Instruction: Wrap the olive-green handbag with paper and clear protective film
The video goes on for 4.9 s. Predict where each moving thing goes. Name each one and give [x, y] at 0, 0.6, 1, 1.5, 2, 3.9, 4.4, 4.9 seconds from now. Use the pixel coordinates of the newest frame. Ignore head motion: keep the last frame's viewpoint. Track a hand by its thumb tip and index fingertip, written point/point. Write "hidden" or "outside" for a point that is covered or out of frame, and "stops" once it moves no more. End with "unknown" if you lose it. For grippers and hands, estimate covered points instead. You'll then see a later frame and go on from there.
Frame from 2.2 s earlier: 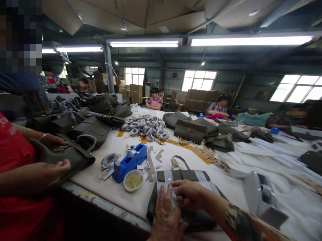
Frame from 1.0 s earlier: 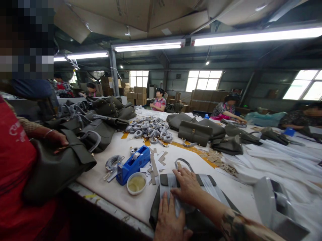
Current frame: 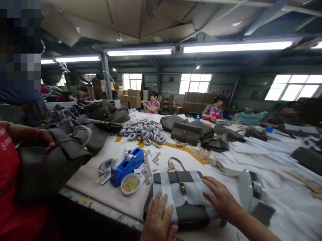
olive-green handbag wrapped in paper and film: [182, 198] [186, 200] [185, 203] [184, 204] [184, 205] hidden hidden hidden
left hand: [175, 226]/[173, 208] [172, 221]/[180, 211] [184, 205]/[185, 209] [185, 209]/[185, 213] [183, 211]/[185, 216] unknown
right hand: [203, 193]/[200, 181] [209, 240]/[204, 208] outside/[206, 216] [198, 200]/[191, 193] [185, 196]/[178, 185] outside unknown

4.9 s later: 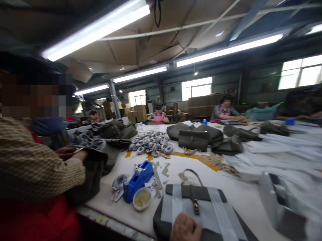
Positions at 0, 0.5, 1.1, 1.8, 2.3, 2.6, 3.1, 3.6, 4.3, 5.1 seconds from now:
olive-green handbag wrapped in paper and film: hidden [197, 217] [204, 220] [203, 218] [202, 217] [202, 218] [197, 216] [197, 216] [198, 217] [200, 217]
long white paper strip: hidden hidden [218, 212] [214, 206] [205, 209] [203, 208] [194, 209] [193, 208] [193, 210] [193, 206]

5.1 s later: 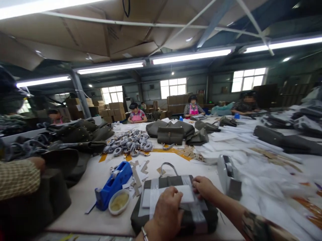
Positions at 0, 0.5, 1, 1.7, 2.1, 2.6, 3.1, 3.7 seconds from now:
left hand: [179, 213]/[184, 197] [181, 198]/[184, 197] [182, 197]/[187, 194] [181, 200]/[183, 200] [182, 206]/[183, 207] [181, 206]/[180, 200] [182, 204]/[183, 197] [179, 203]/[182, 199]
right hand: [192, 183]/[192, 186] [192, 189]/[191, 187] [190, 189]/[190, 177] [193, 190]/[190, 179] [195, 196]/[190, 184] [191, 195]/[191, 196] [192, 195]/[193, 194] [189, 200]/[185, 191]

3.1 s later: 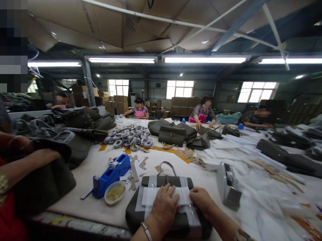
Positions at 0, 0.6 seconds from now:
right hand: [190, 198]/[190, 197] [187, 203]/[183, 193]

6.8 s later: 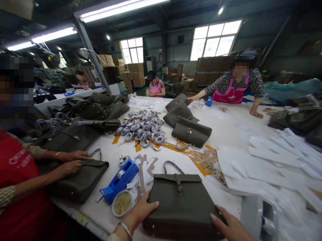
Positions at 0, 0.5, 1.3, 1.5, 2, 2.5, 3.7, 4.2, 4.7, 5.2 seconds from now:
olive-green handbag with gold clasp: [181, 204] [178, 212] [177, 206] [177, 206] [177, 206] [177, 205] [177, 211] [178, 203] [176, 197] [179, 192]
left hand: [158, 205]/[156, 193] [171, 218]/[170, 199] [175, 200]/[175, 204] [179, 200]/[178, 204] [179, 201]/[177, 203] [179, 199]/[177, 203] outside/[107, 231] [161, 201]/[163, 188] [164, 198]/[167, 192] [165, 173]/[162, 173]
right hand: [214, 219]/[213, 216] [180, 208]/[179, 206] [184, 198]/[180, 202] [182, 200]/[180, 205] [184, 202]/[185, 208] [180, 202]/[178, 206] [189, 214]/[184, 209] [180, 185]/[176, 175] [180, 177]/[177, 175] [179, 198]/[175, 189]

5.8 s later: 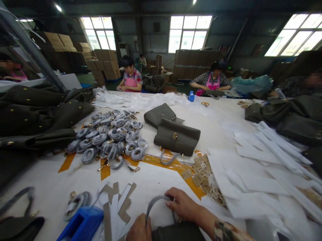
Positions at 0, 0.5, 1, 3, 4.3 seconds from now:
olive-green handbag with gold clasp: [176, 234] [175, 234] [174, 234] outside outside
brown paper hang tag: hidden hidden [197, 173] hidden outside

